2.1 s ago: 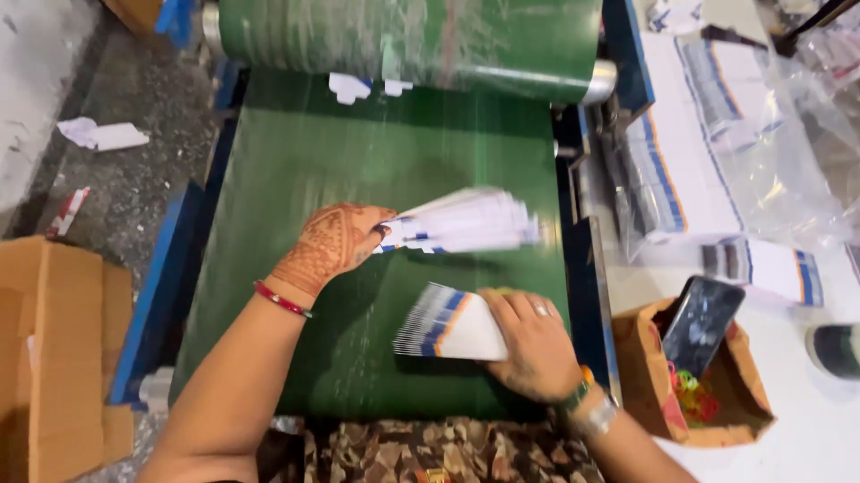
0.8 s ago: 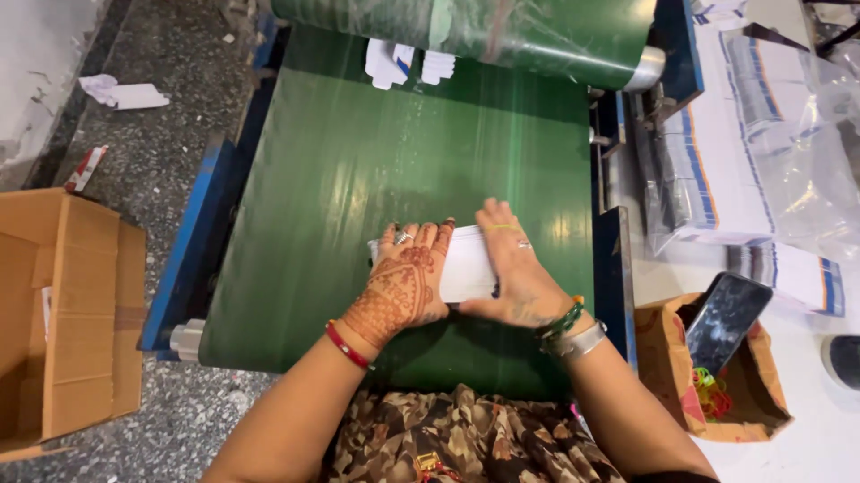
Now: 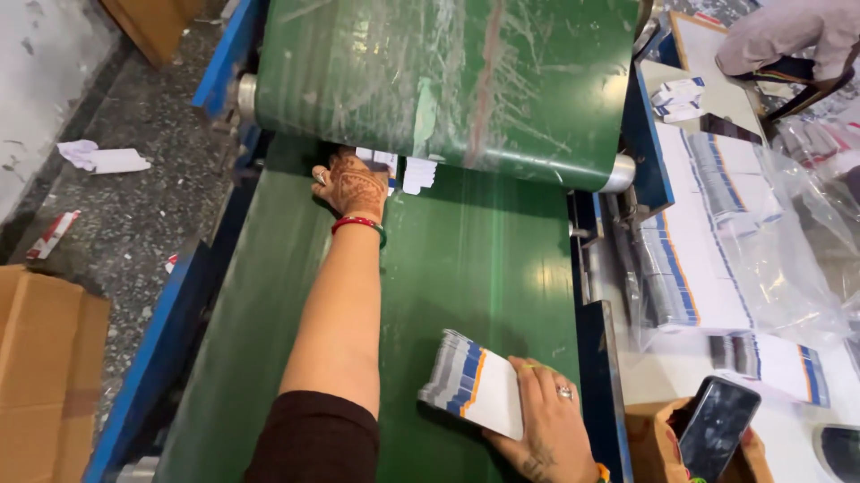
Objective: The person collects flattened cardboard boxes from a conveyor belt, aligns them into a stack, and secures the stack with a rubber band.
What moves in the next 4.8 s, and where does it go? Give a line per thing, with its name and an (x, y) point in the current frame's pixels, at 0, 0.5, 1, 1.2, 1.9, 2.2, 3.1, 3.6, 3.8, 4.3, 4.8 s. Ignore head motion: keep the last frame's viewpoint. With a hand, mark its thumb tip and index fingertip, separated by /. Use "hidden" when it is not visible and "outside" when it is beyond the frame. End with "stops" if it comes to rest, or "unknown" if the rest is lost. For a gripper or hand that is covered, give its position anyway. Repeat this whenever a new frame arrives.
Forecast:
stack of flattened white and blue cartons: (481, 386) (471, 401) (406, 468) (414, 480) (440, 448) (448, 446) outside (434, 460) (405, 450) outside outside
flattened white and blue carton: (376, 164) (355, 261) (366, 297) (419, 323) hidden hidden hidden hidden hidden hidden hidden
yellow rubber band: (535, 366) (534, 373) (465, 366) (470, 365) (495, 355) (502, 351) (577, 386) outside hidden hidden hidden
left hand: (386, 168)/(350, 153) (328, 275)/(328, 250) (350, 291)/(343, 274) (387, 306)/(395, 296) (419, 437)/(415, 345) (414, 425)/(425, 364) outside/(441, 396) (420, 373)/(440, 354) (411, 359)/(425, 339) (414, 459)/(373, 350) (414, 463)/(384, 375)
right hand: (488, 431)/(514, 352) (485, 439)/(508, 359) (441, 452)/(439, 368) (442, 452)/(439, 367) (464, 442)/(486, 333) (459, 439)/(484, 340) (654, 425)/(576, 375) outside outside (467, 453)/(502, 341) (451, 461)/(442, 376)

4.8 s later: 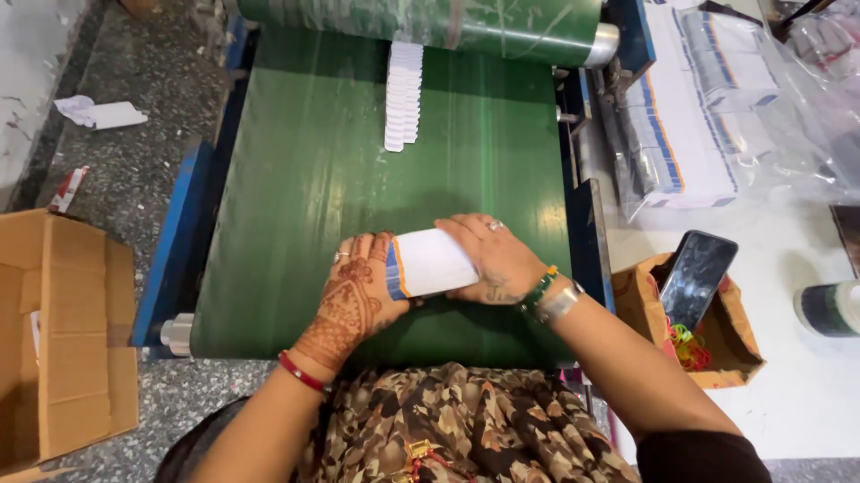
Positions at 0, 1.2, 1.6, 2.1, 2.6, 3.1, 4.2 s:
stack of flattened white and blue cartons: (430, 263) (768, 237) stops
yellow rubber band: hidden hidden hidden hidden (580, 271) (434, 297) hidden
left hand: (419, 300)/(387, 230) (373, 250)/(363, 227) (376, 248)/(369, 227) (385, 253)/(376, 231) (516, 302)/(513, 257) (391, 265)/(383, 261) (413, 111)/(380, 93)
right hand: (453, 298)/(439, 222) (810, 290)/(816, 297) (705, 344)/(710, 346) (701, 329)/(705, 327) (594, 271)/(591, 264) (507, 342)/(511, 351) (423, 112)/(425, 108)

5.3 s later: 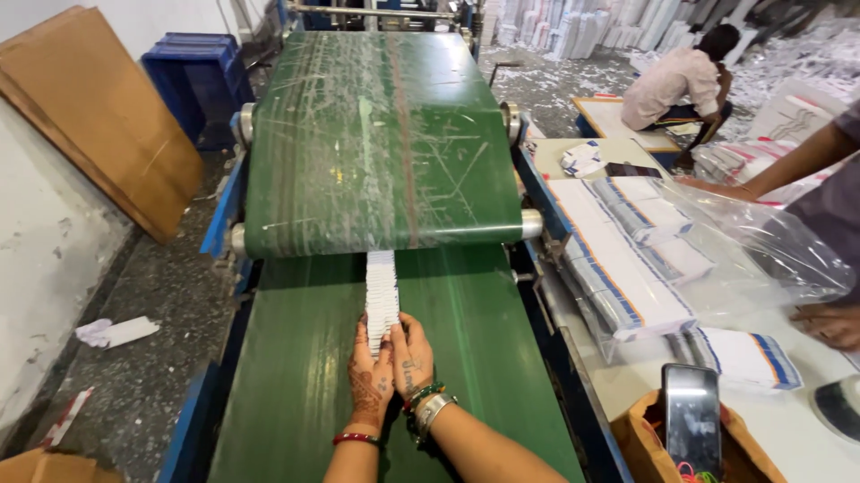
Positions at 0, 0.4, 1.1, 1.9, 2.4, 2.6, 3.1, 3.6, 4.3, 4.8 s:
stack of flattened white and blue cartons: (382, 302) (381, 306) (378, 307) (375, 319) (384, 318) (388, 302) (404, 321) (419, 475) (469, 414) (427, 437)
left hand: (388, 335)/(367, 312) (386, 340)/(367, 318) (382, 345)/(363, 326) (382, 355)/(361, 335) (368, 308)/(379, 300) (372, 268)/(386, 270) (392, 283)/(389, 289) (425, 468)/(423, 432) (472, 448)/(449, 376) (446, 457)/(430, 380)
right hand: (395, 324)/(401, 314) (393, 330)/(401, 321) (390, 337)/(396, 326) (392, 349)/(398, 337) (403, 293)/(378, 305) (397, 262)/(377, 272) (400, 271)/(384, 285) (431, 479)/(430, 446) (500, 440)/(495, 386) (459, 460)/(457, 371)

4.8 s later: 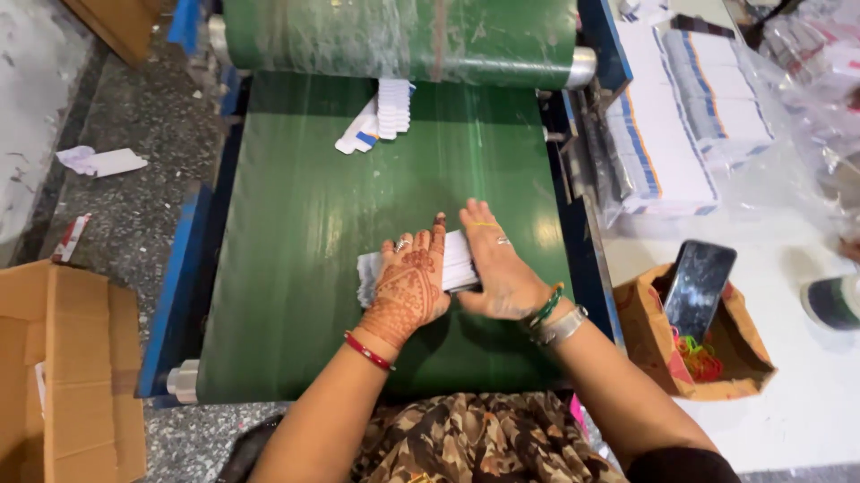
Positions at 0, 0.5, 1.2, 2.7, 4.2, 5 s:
stack of flattened white and blue cartons: (433, 266) (409, 272) (394, 280) (415, 256) (419, 310) (428, 267)
flattened white and blue carton: (359, 129) (361, 124) (313, 170) hidden (385, 198) hidden
yellow rubber band: (482, 223) (445, 228) hidden hidden hidden hidden
left hand: (447, 290)/(437, 218) (358, 128)/(336, 125) (315, 193)/(311, 183) (402, 291)/(385, 248) (346, 222)/(345, 210) (400, 304)/(394, 232)
right hand: (460, 293)/(468, 210) (428, 299)/(427, 239) (419, 307)/(417, 245) (456, 274)/(470, 221) (449, 340)/(445, 280) (454, 286)/(475, 200)

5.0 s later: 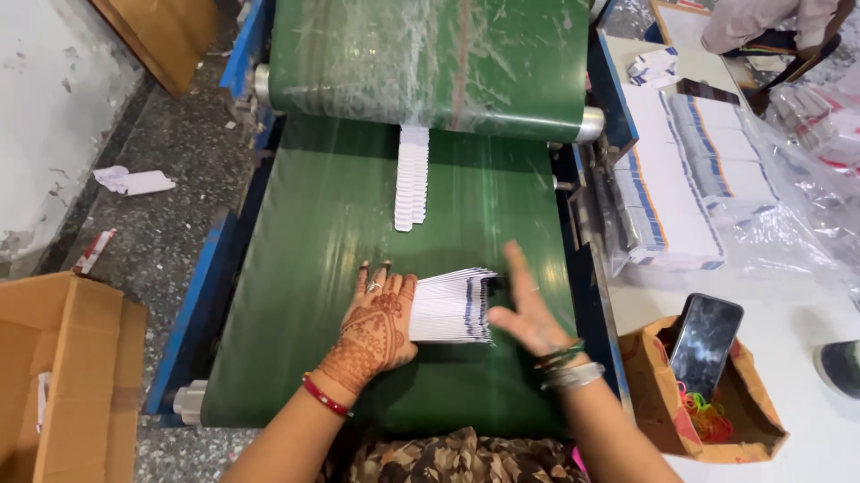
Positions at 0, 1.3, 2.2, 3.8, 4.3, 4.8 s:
stack of flattened white and blue cartons: (441, 309) (484, 317) (471, 317) outside (815, 421) (815, 421)
left hand: (411, 342)/(411, 272) (476, 367)/(452, 300) (467, 354)/(463, 282) (318, 332)/(334, 315) (334, 331)/(347, 318) (359, 343)/(364, 324)
right hand: (466, 328)/(490, 247) (596, 374)/(539, 296) (529, 367)/(543, 314) (809, 449)/outside (742, 393)/(744, 387) (714, 406)/(716, 407)

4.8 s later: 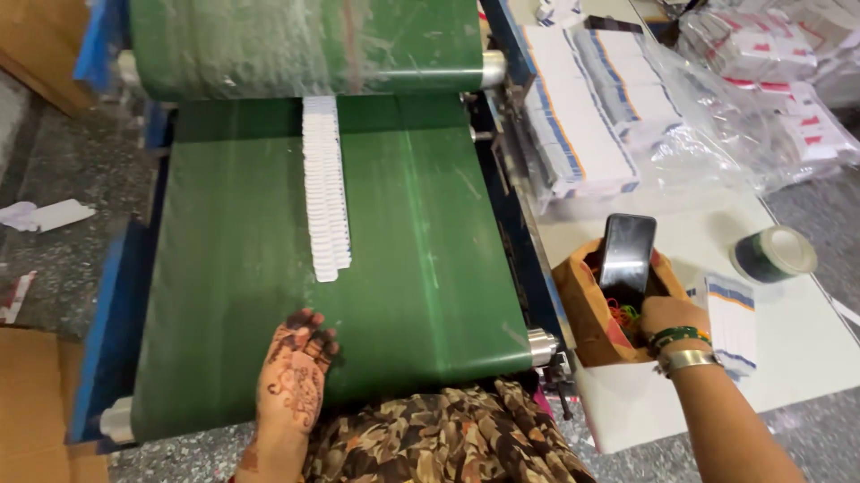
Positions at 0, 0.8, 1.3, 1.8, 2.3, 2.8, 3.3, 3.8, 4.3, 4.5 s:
stack of flattened white and blue cartons: (325, 188) (325, 188) (325, 188) (325, 188) (325, 188) (325, 188) (313, 155) (345, 177) (368, 243) (390, 286)
yellow-green rubber band: hidden hidden (648, 297) (610, 305) (442, 363) hidden hidden hidden hidden hidden
left hand: (301, 335)/(305, 315) (343, 332)/(345, 312) (453, 330)/(456, 305) (614, 320)/(611, 296) (429, 350)/(415, 332) (299, 310)/(310, 296) (309, 149)/(332, 149) (335, 145)/(346, 150) (375, 268)/(382, 262) (399, 311)/(401, 295)
right hand: (651, 324)/(653, 324) (657, 300)/(659, 280) (662, 289)/(664, 291) (631, 313)/(628, 314) (477, 385)/(460, 380) (366, 274)/(373, 264) (353, 136)/(316, 154) (344, 131)/(329, 145) (381, 249)/(380, 243) (410, 290)/(395, 297)

